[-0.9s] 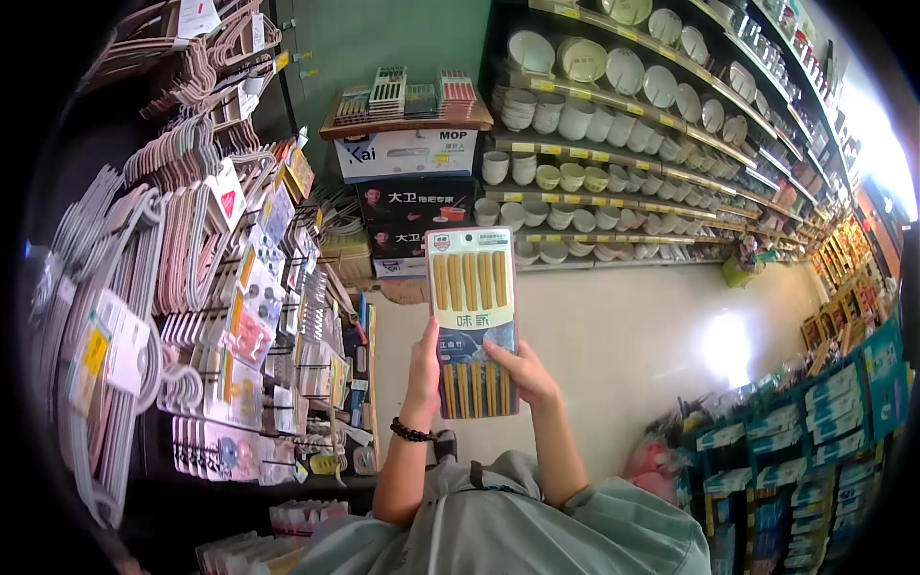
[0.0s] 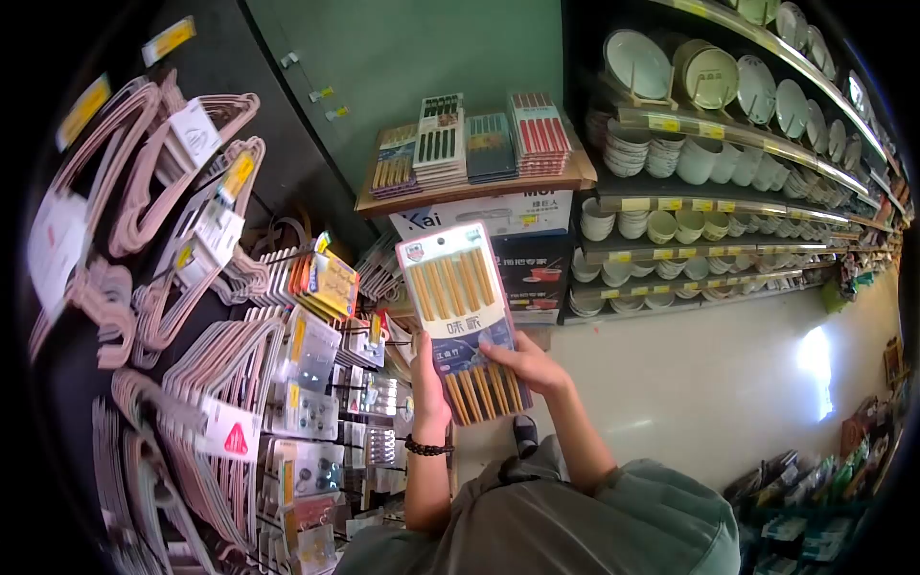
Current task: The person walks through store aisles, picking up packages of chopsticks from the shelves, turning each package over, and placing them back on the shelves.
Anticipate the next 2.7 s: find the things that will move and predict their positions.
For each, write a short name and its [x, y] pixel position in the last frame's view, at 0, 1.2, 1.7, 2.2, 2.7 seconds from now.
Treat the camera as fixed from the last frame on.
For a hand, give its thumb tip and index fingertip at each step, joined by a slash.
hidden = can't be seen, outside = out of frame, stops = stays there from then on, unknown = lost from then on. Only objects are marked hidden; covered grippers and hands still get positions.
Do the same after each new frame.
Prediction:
blue and white package of bamboo chopsticks: [463, 325] [372, 167] [383, 155] [393, 152] [393, 152]
left hand: [418, 334]/[441, 320] [356, 168]/[345, 165] [360, 168]/[350, 157] [370, 157]/[369, 146] [579, 234]/[597, 213]
right hand: [482, 342]/[470, 341] [411, 178]/[404, 186] [394, 187]/[387, 191] [432, 186]/[424, 188] [563, 219]/[571, 204]

